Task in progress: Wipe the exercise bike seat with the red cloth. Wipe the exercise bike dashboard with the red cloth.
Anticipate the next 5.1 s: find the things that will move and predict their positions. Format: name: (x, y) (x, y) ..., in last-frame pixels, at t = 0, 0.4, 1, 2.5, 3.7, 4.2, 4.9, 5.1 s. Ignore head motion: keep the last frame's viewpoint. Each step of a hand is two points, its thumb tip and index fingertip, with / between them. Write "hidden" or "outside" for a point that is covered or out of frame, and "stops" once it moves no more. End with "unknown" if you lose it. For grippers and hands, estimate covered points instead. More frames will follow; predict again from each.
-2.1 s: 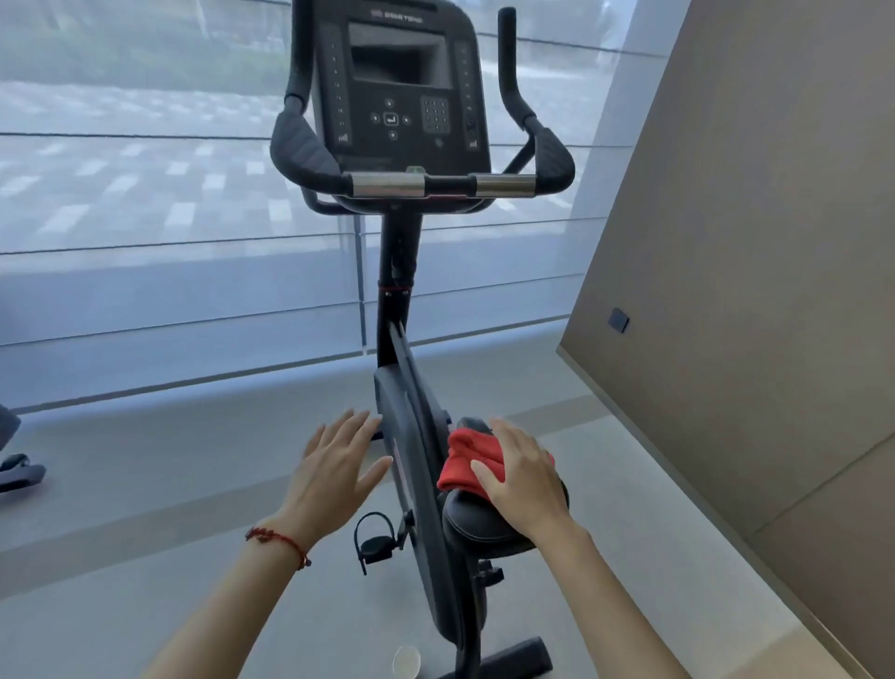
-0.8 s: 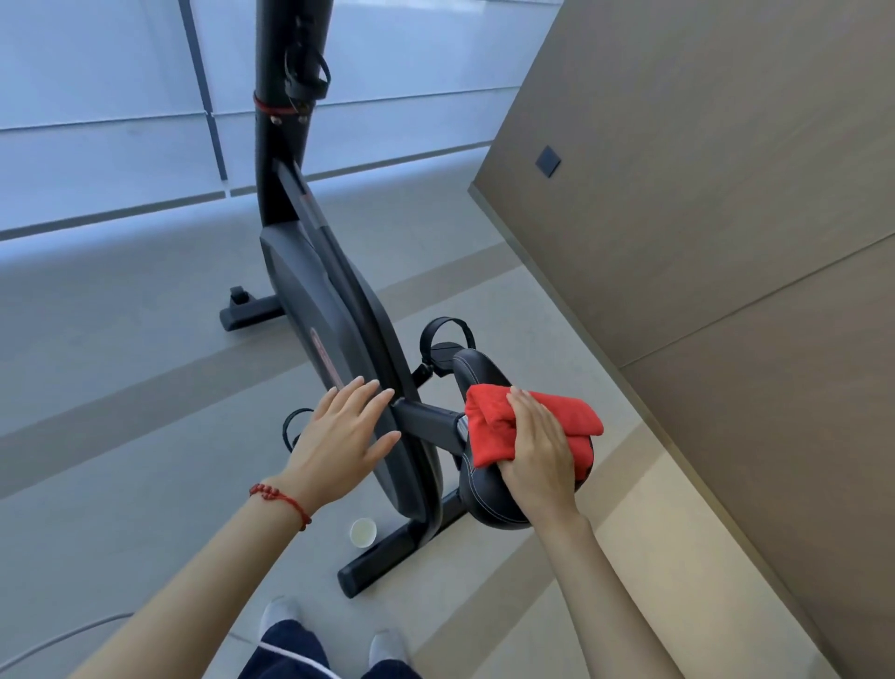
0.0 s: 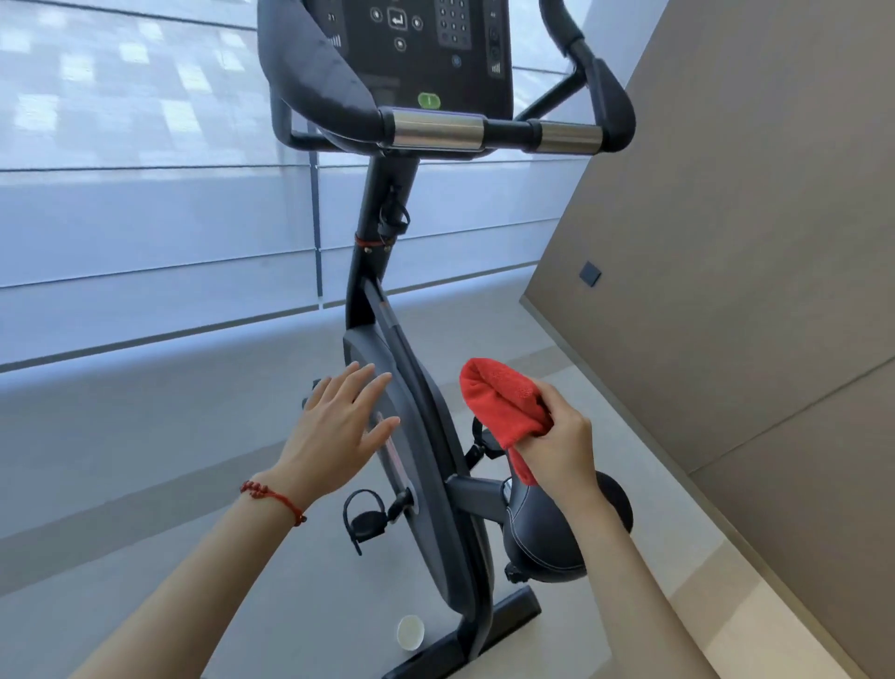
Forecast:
red cloth: (508, 406) (495, 312) (360, 64) outside outside outside outside outside
left hand: (399, 413)/(385, 376) (350, 322)/(331, 270) (191, 46)/outside outside outside stops
right hand: (505, 422)/(505, 385) (494, 338)/(494, 279) (352, 88)/(373, 6) outside outside outside outside outside

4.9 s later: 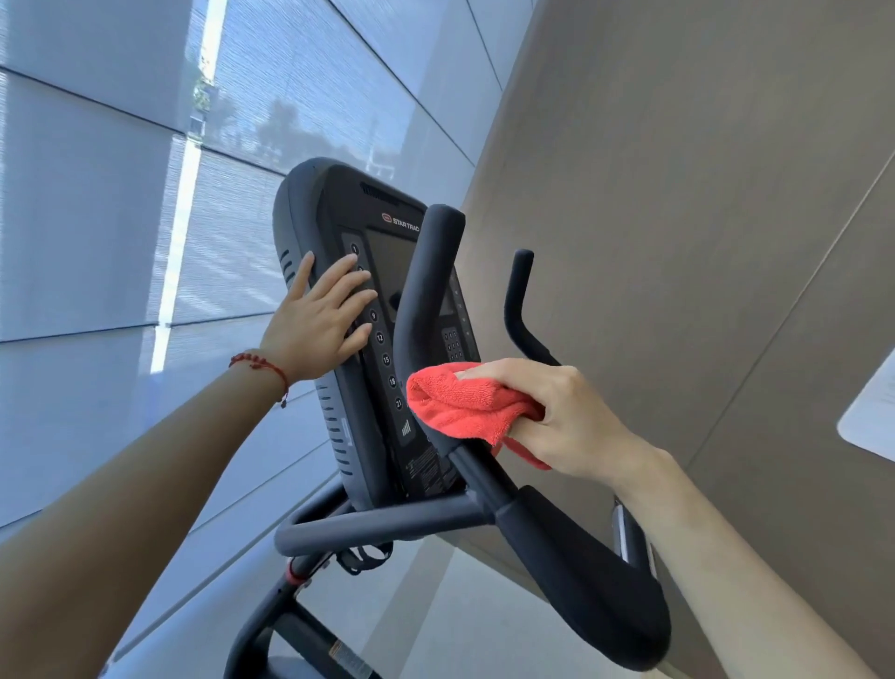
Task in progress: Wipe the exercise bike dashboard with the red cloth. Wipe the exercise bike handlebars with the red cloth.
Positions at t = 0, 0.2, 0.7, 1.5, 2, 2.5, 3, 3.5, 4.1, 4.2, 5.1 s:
red cloth: (470, 403) (493, 400) (495, 398) (489, 211) (486, 233) (420, 345) (404, 370) (432, 416) (595, 534) (649, 614) outside
left hand: (368, 320)/(360, 293) (369, 322)/(359, 294) (368, 323)/(359, 296) (374, 311)/(365, 297) (370, 319)/(364, 296) (369, 322)/(362, 295) (368, 322)/(362, 296) (360, 345)/(360, 310) (418, 442)/(412, 381) (450, 497)/(440, 422) outside
right hand: (486, 413)/(457, 374) (498, 387)/(477, 352) (491, 389)/(478, 357) (492, 212)/(477, 178) (503, 231)/(484, 194) (435, 359)/(401, 323) (418, 383)/(390, 349) (454, 425)/(418, 380) (611, 530)/(601, 473) (676, 610)/(654, 543) outside

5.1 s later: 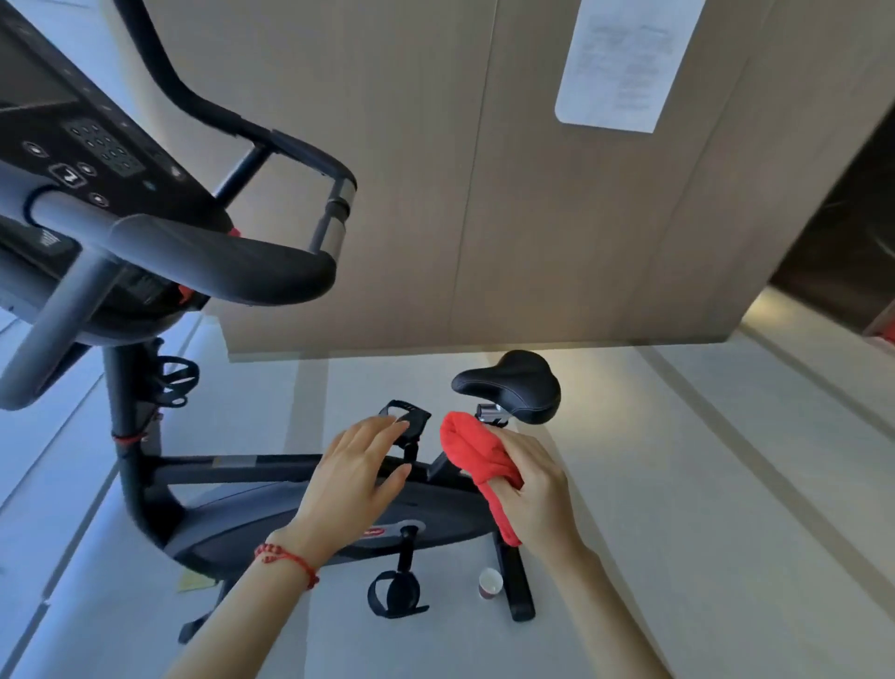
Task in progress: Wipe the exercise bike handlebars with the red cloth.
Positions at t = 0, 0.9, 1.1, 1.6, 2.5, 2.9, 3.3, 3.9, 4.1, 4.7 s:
red cloth: (480, 459) (764, 534) (827, 531) (837, 460) (783, 325) (734, 293) (647, 247) (547, 207) (523, 197) (453, 178)
left hand: (407, 461)/(405, 428) (688, 510)/(678, 485) (751, 513)/(735, 490) (783, 447)/(770, 432) (748, 332)/(730, 328) (704, 304)/(689, 297) (625, 261)/(611, 256) (540, 221)/(522, 222) (520, 208)/(501, 216) (448, 195)/(429, 193)
right hand: (488, 463)/(481, 426) (773, 548)/(768, 510) (838, 546)/(829, 506) (848, 465)/(836, 445) (789, 326)/(779, 317) (740, 293)/(729, 286) (653, 248)/(643, 240) (551, 207)/(542, 202) (526, 197)/(517, 190) (455, 178)/(447, 171)

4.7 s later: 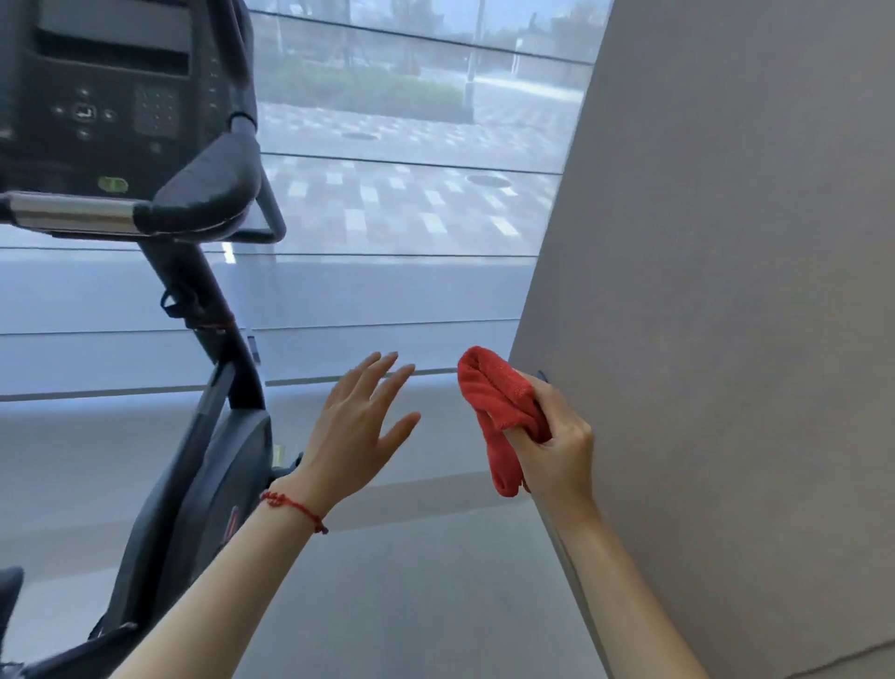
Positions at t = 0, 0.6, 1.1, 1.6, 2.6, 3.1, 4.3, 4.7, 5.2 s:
red cloth: (501, 403) (398, 208) (342, 123) (275, 76) (225, 90) (211, 76) (198, 13) (213, 9) outside
left hand: (419, 410)/(410, 370) (330, 201)/(319, 173) (261, 135)/(248, 115) (240, 145)/(252, 134) (228, 159)/(257, 133) (226, 157)/(256, 131) (234, 159)/(254, 129) stops
right hand: (505, 408)/(505, 376) (399, 207)/(400, 183) (343, 123)/(341, 98) (274, 74)/(272, 47) (231, 90)/(222, 77) (219, 80)/(207, 65) (209, 24)/(194, 3) (229, 4)/outside outside

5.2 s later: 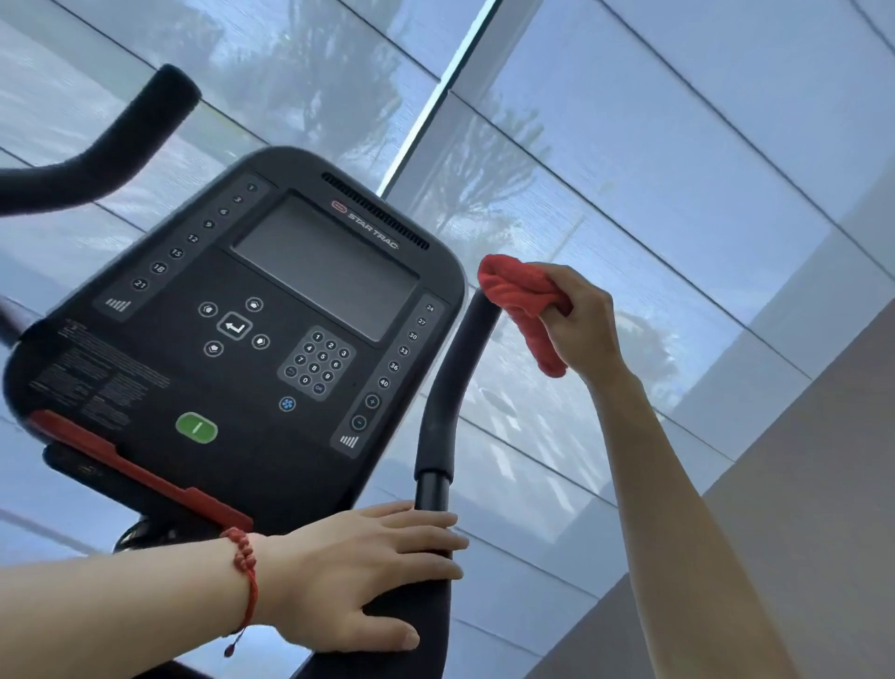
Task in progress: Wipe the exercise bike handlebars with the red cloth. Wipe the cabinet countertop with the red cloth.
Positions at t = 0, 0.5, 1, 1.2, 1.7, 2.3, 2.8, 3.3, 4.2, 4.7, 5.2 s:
red cloth: (522, 295) (536, 292) (523, 310) (496, 354) (449, 419) (460, 448) (515, 512) (589, 636) outside outside hidden
left hand: (435, 624)/(479, 554) (431, 618)/(474, 554) (429, 617)/(472, 551) (429, 618)/(473, 551) (427, 620)/(468, 553) (429, 619)/(469, 553) (436, 630)/(461, 550) outside/(524, 598) outside outside unknown
right hand: (541, 300)/(523, 266) (542, 282)/(527, 252) (531, 309)/(517, 279) (521, 358)/(497, 323) (453, 424)/(433, 396) (478, 448)/(455, 418) (539, 516)/(518, 474) (604, 638)/(597, 596) outside outside unknown

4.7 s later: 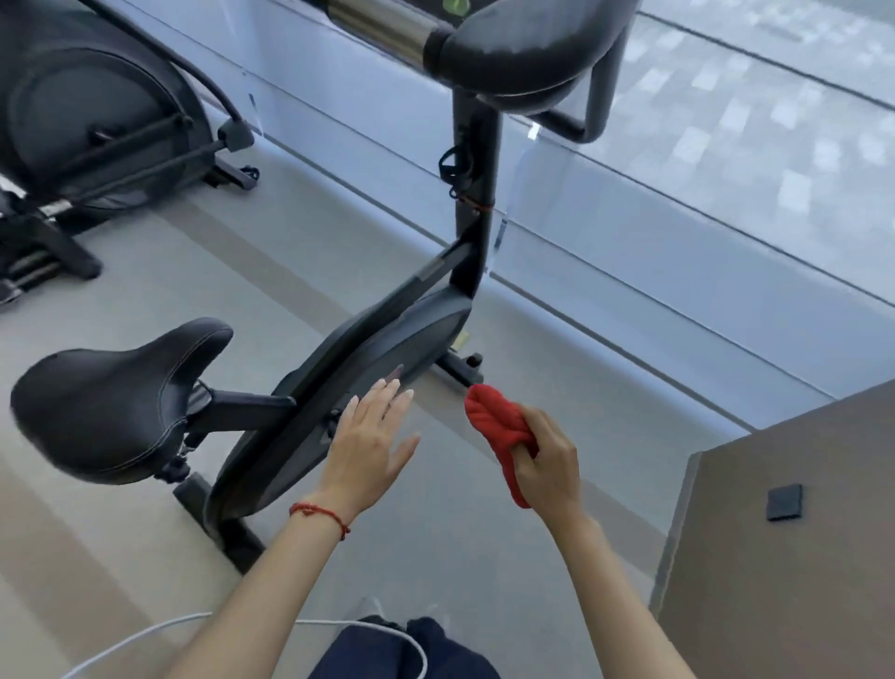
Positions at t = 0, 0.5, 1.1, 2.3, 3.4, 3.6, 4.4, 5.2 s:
red cloth: (501, 428) (353, 460) outside outside hidden hidden hidden hidden
left hand: (420, 420)/(406, 397) (280, 511)/(262, 481) outside unknown
right hand: (516, 430)/(502, 407) (371, 462)/(344, 438) outside outside unknown

